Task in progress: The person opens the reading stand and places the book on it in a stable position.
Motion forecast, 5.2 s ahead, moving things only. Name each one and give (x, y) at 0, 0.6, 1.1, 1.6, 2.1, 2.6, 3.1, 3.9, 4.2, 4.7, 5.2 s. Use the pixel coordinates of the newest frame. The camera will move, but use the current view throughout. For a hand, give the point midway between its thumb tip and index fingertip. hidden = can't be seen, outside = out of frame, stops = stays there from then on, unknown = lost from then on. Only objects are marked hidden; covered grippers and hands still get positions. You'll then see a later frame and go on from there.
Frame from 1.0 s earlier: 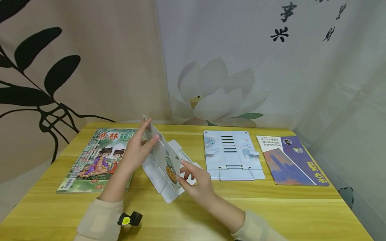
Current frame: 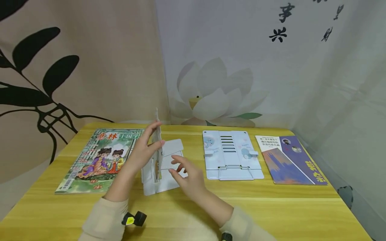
white astronaut-print reading stand: (159, 159) (158, 160) (157, 160) (159, 159) (159, 159) (162, 158) (168, 158) (168, 155) (167, 155) (167, 161) (168, 164)
left hand: (160, 131) (162, 136) (159, 137) (155, 134) (157, 134) (168, 135) (179, 139) (177, 114) (179, 116) (172, 119) (156, 125)
right hand: (167, 163) (170, 172) (171, 173) (178, 171) (178, 168) (178, 168) (178, 167) (171, 165) (167, 164) (178, 164) (190, 158)

